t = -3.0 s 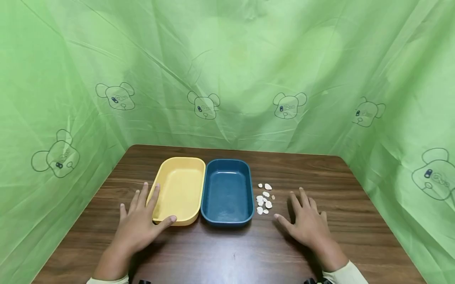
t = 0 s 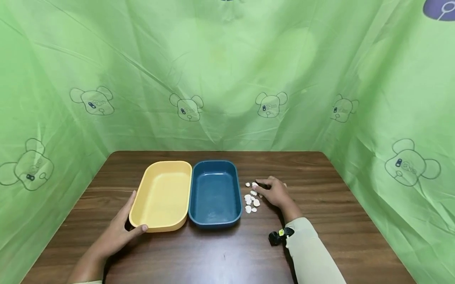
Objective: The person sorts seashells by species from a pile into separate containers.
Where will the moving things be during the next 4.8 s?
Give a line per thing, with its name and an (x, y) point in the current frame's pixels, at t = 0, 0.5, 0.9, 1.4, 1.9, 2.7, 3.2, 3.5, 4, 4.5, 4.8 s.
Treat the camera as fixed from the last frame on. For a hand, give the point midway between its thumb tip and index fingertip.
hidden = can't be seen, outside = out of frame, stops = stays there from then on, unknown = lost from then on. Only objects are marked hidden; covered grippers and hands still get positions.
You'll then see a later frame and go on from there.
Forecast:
white seashell: (255, 185) (255, 184) (255, 184) (255, 184) (256, 183) (252, 179) (241, 182) (236, 184) (230, 198) stops
right hand: (254, 184) (254, 184) (254, 185) (254, 186) (254, 185) (250, 182) (239, 184) (233, 187) (231, 188) (236, 186) (242, 187)

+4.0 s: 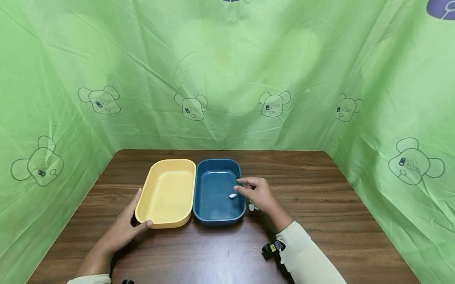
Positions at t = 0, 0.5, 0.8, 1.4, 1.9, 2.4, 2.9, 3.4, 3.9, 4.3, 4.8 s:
right hand: (234, 186) (239, 185) (245, 185) (258, 183) (258, 187) (256, 190) (256, 191) (256, 192) (257, 192) stops

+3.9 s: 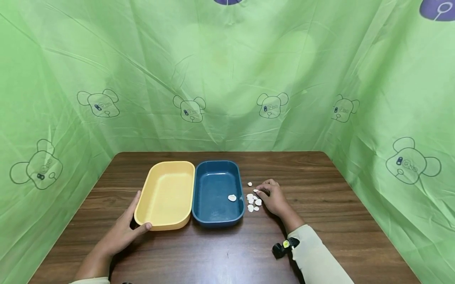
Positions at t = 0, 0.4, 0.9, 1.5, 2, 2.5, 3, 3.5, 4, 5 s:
small white seashell: (256, 191) (257, 190) (257, 189) (258, 185) (255, 185) (249, 186) (238, 191) (235, 194) (234, 206) (234, 206)
right hand: (256, 193) (257, 191) (258, 191) (259, 187) (256, 186) (249, 187) (238, 193) (235, 195) (238, 193) (250, 188)

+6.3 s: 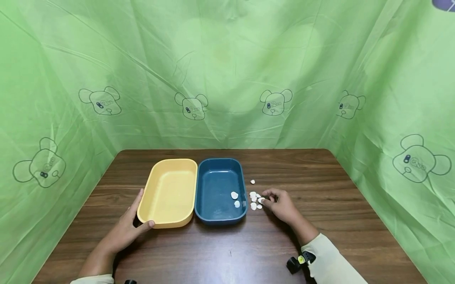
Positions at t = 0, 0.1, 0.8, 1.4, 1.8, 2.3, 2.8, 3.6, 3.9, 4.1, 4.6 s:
white seashell: (261, 200) (261, 200) (262, 200) (261, 200) (261, 196) (261, 194) (262, 191) (248, 192) (242, 196) (241, 199) (233, 209)
right hand: (261, 200) (261, 201) (262, 203) (261, 203) (262, 200) (262, 198) (260, 195) (246, 197) (242, 200) (239, 202) (237, 203)

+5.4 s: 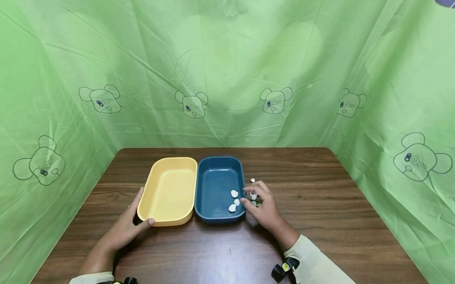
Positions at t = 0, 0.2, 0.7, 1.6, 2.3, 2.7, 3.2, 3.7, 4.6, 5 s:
white seashell: (252, 193) (252, 193) (252, 193) (252, 193) (253, 192) (253, 192) (253, 192) (252, 190) (255, 183) (250, 182)
right hand: (241, 197) (244, 194) (252, 188) (253, 195) (251, 194) (251, 195) (251, 195) (251, 193) (253, 185) (248, 184)

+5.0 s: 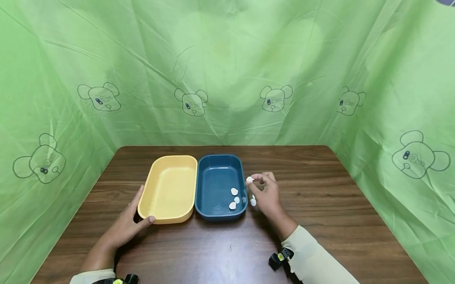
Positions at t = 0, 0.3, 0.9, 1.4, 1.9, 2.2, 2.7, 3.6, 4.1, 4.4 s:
white seashell: (250, 180) (242, 181) (230, 189) (227, 200) stops
right hand: (248, 182) (240, 183) (227, 191) (228, 186) (240, 183) (245, 182) (252, 186) (257, 198) (254, 202) (252, 204)

